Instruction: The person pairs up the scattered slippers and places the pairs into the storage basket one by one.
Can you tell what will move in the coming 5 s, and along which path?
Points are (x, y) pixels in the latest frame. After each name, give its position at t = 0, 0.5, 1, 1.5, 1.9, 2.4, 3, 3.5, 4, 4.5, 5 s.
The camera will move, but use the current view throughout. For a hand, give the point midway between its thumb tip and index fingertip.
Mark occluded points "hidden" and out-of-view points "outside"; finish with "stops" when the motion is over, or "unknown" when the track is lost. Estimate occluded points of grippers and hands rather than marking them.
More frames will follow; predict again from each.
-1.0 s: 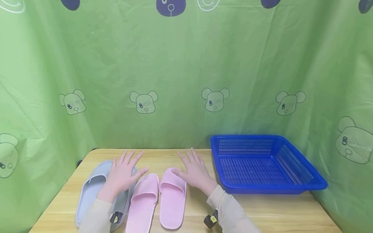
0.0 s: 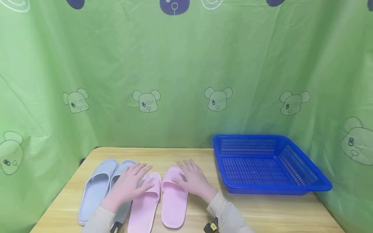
pink slipper: (145, 203) (145, 203) (145, 203) (145, 203) (145, 204) (145, 204) (146, 204) (147, 202) (147, 199) (147, 196) (150, 191)
pink slipper: (175, 197) (175, 197) (175, 197) (174, 198) (174, 198) (175, 199) (175, 199) (176, 195) (177, 189) (179, 184) (181, 180)
left hand: (162, 173) (164, 179) (165, 184) (165, 186) (164, 186) (164, 186) (164, 186) (163, 184) (162, 181) (161, 177) (162, 170)
right hand: (184, 169) (181, 172) (179, 176) (180, 177) (180, 177) (180, 176) (181, 175) (183, 171) (186, 167) (189, 164) (193, 161)

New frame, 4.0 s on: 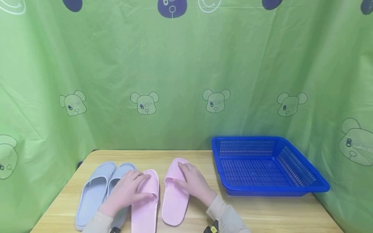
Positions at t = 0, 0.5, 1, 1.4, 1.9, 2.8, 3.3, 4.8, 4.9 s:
pink slipper: (146, 203) (146, 199) (148, 194) (149, 188) (148, 179) (147, 170) (147, 168) (148, 163) (149, 163)
pink slipper: (176, 192) (178, 187) (180, 182) (182, 177) (184, 173) (185, 169) (184, 167) stops
left hand: (161, 184) (159, 179) (161, 172) (159, 166) (154, 159) (150, 153) stops
right hand: (185, 169) (188, 167) (192, 163) (195, 160) (200, 157) stops

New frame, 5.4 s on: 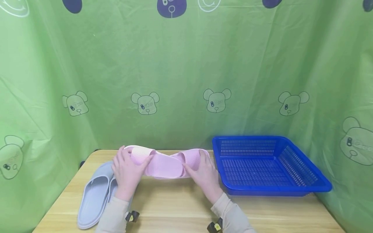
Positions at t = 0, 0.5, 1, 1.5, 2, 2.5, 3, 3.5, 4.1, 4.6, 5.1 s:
pink slipper: (153, 163) (155, 164) (157, 163) (161, 163) (165, 161) (168, 160) stops
pink slipper: (183, 164) (184, 164) (183, 164) (184, 163) (188, 160) (189, 159) (189, 159) (190, 159) (189, 159) stops
left hand: (152, 152) (154, 153) (154, 153) (156, 151) (159, 152) (164, 157) (164, 160) stops

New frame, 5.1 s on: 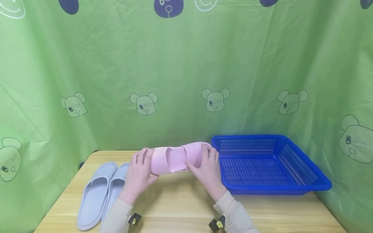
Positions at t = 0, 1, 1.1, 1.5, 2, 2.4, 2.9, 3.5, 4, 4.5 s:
right hand: (203, 153) (200, 156) (200, 156) (202, 157) (204, 157) (202, 159) (201, 159) stops

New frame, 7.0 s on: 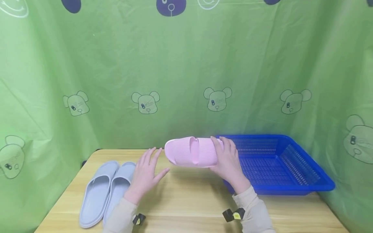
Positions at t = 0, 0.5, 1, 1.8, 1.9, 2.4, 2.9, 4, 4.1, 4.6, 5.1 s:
pink slipper: (192, 152) (200, 150) (209, 148) (219, 146) (220, 146) (229, 146) (237, 146) (248, 147) stops
pink slipper: (202, 152) (211, 150) (219, 148) (230, 147) (231, 147) (239, 147) (248, 147) (260, 148) (260, 148) stops
left hand: (174, 158) (180, 161) (188, 162) (201, 166) (203, 167) (213, 171) unknown
right hand: (219, 152) (229, 150) (237, 148) (249, 147) (250, 147) (258, 147) (267, 148) (279, 149) stops

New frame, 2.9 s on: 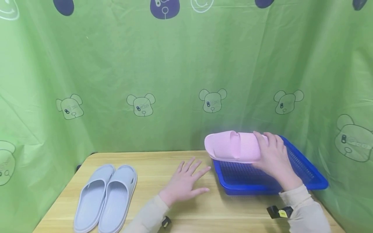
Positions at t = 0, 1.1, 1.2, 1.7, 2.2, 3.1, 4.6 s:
pink slipper: (232, 146) (244, 148) (244, 148) (246, 148) (246, 149) (245, 154) (239, 156)
pink slipper: (243, 148) (255, 148) (255, 148) (257, 149) (258, 149) (255, 153) (249, 153)
right hand: (262, 148) (274, 149) (274, 149) (276, 150) (276, 149) (272, 152) (263, 151)

